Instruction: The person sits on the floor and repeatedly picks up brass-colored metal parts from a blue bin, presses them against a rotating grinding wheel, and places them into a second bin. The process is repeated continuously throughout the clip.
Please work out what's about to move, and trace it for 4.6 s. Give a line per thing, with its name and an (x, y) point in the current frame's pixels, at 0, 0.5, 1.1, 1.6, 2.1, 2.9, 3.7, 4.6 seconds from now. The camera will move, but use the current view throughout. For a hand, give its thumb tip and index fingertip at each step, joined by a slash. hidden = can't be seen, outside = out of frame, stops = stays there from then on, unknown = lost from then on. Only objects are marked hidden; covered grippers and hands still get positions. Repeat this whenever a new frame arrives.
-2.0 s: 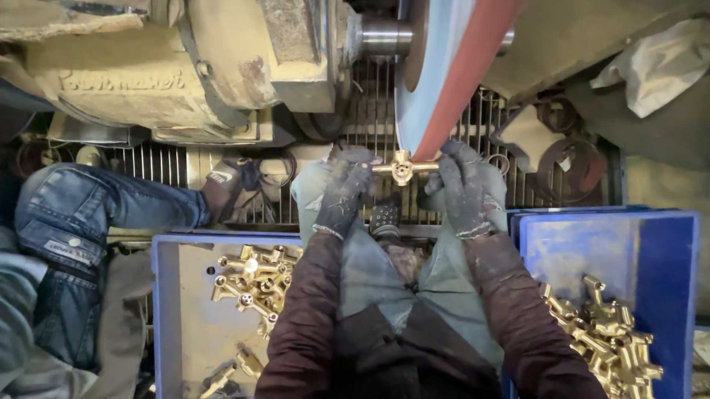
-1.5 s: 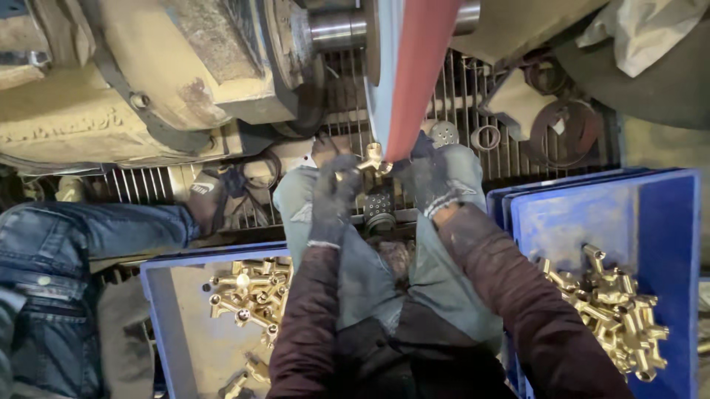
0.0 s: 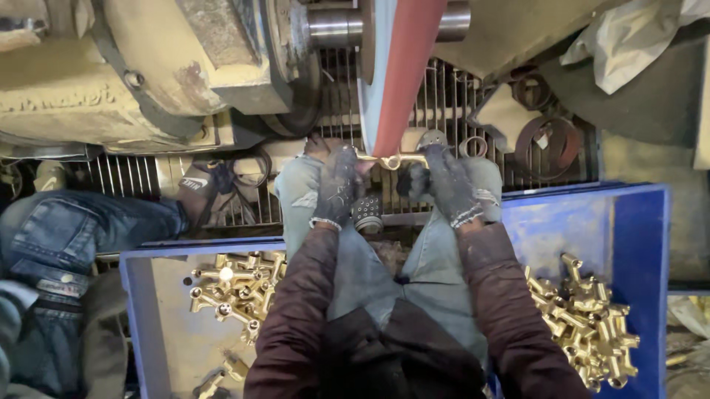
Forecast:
brass cross-shaped faucet body: (390, 160) (397, 163) (404, 214) (386, 192) (388, 166) (392, 161) (374, 165) (373, 158)
left hand: (350, 151)/(361, 155) (353, 141)/(367, 153) (361, 186)/(367, 166) (338, 174)/(346, 161) (343, 149)/(340, 137) (356, 152)/(359, 156) (338, 169)/(339, 161) (330, 151)/(341, 154)
right hand: (434, 150)/(422, 162) (396, 169)/(398, 164) (420, 187)/(402, 187) (420, 197)/(413, 185) (420, 164)/(414, 148) (431, 133)/(420, 157) (405, 168)/(408, 157) (432, 167)/(441, 169)

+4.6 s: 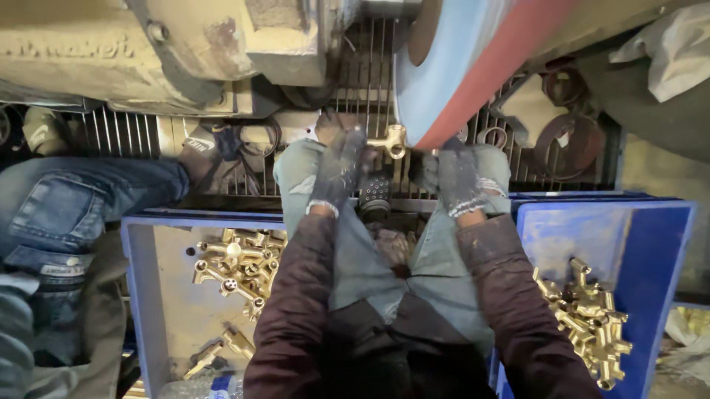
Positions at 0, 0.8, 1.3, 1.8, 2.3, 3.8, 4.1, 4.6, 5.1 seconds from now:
brass cross-shaped faucet body: (395, 142) (427, 152) (414, 152) (431, 173) (450, 177) (422, 172) (426, 173) (426, 165) (414, 175)
left hand: (358, 130)/(367, 134) (382, 142)/(389, 151) (369, 126)/(383, 140) (385, 173)/(393, 171) (379, 184)/(374, 150) (395, 170)/(398, 163) (396, 181)/(403, 156) (384, 166)/(391, 159) (392, 170)/(396, 166)
right hand: (450, 158)/(458, 161) (467, 146)/(452, 151) (445, 162)/(439, 162) (444, 192)/(441, 182) (439, 197)/(458, 165) (435, 179)/(428, 159) (431, 188)/(432, 150) (426, 190)/(424, 161) (414, 192)/(423, 152)

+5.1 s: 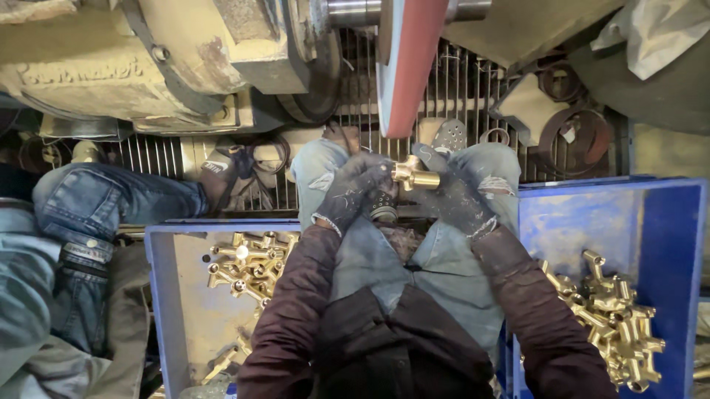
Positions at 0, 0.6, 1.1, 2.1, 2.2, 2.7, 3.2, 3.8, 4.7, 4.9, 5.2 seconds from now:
brass cross-shaped faucet body: (408, 174) (404, 167) (403, 158) (407, 157) (406, 157) (402, 157) (404, 166) (416, 185) (404, 154) (404, 156) (413, 155)
left hand: (386, 170)/(391, 167) (388, 169)/(396, 162) (392, 156)/(391, 160) (391, 153)/(391, 159) (391, 152)/(392, 156) (388, 153)/(384, 160) (389, 167)/(393, 162) (390, 176)/(398, 166) (389, 154)/(386, 159) stops
right hand: (409, 190)/(414, 151) (407, 202)/(415, 149) (418, 164)/(418, 128) (423, 159)/(419, 151) (422, 160)/(418, 149) (408, 166)/(404, 136) (424, 156)/(425, 156) (421, 202)/(425, 178) (419, 159)/(411, 148) (438, 159)/(435, 151) (443, 156)/(440, 148)

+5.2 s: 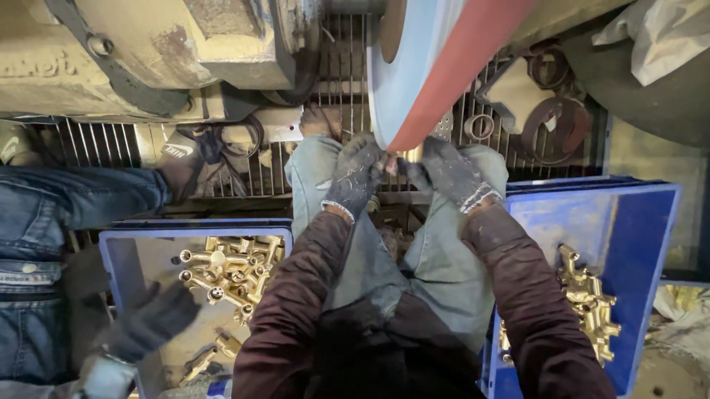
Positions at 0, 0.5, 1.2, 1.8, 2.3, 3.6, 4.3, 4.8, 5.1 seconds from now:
brass cross-shaped faucet body: (406, 155) (402, 163) (275, 284) (174, 326) stops
left hand: (377, 149)/(380, 154) (377, 156)/(383, 159) (257, 215)/(281, 212) (218, 297)/(235, 296) (295, 213)/(310, 203) (365, 158)/(380, 159) (399, 157)/(410, 164) (410, 160)/(420, 168) (418, 159)/(424, 164)
right hand: (430, 149)/(426, 140) (427, 165)/(421, 156) (403, 186)/(396, 179) (375, 197)/(370, 186) (438, 191)/(431, 179) (605, 262)/(598, 256) (421, 166)/(422, 166) (397, 157)/(397, 158) (403, 134)/(402, 136)

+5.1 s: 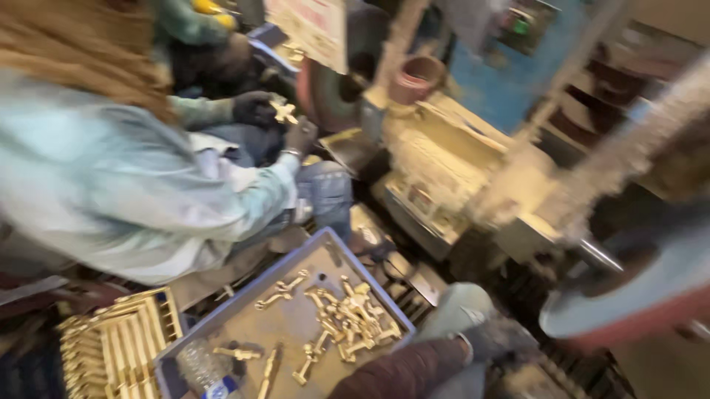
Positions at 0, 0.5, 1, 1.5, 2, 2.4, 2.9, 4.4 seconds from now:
brass cross-shaped faucet body: hidden outside outside (531, 359) (543, 359) (536, 349) (534, 348) (518, 327)
left hand: (549, 351)/(544, 362) (523, 319)/(524, 328) (509, 332)/(518, 336) (510, 323)/(516, 319) (514, 318)/(515, 317) (506, 295)/(518, 312) (496, 300)/(502, 313) (503, 297)/(505, 301)
right hand: (546, 327)/(542, 328) outside outside (561, 394)/(550, 384) (581, 378)/(572, 364) (575, 369)/(584, 370) (593, 365)/(563, 372) (555, 369)/(546, 354)

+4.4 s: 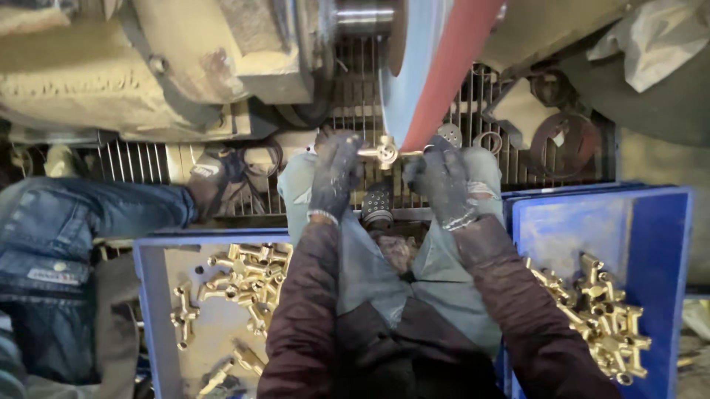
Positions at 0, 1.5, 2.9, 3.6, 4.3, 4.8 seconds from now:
brass cross-shaped faucet body: (386, 153) (406, 153) (404, 194) (413, 161) (410, 158) (405, 180)
left hand: (350, 146)/(357, 144) (361, 145)/(372, 151) (362, 171)/(369, 160) (363, 136)/(371, 135) (377, 150)/(369, 139) (367, 170)/(368, 165)
right hand: (439, 153)/(425, 148) (448, 146)/(438, 146) (450, 193)/(435, 185) (451, 162)/(445, 155) (449, 131)/(438, 152) (444, 178)/(436, 170)

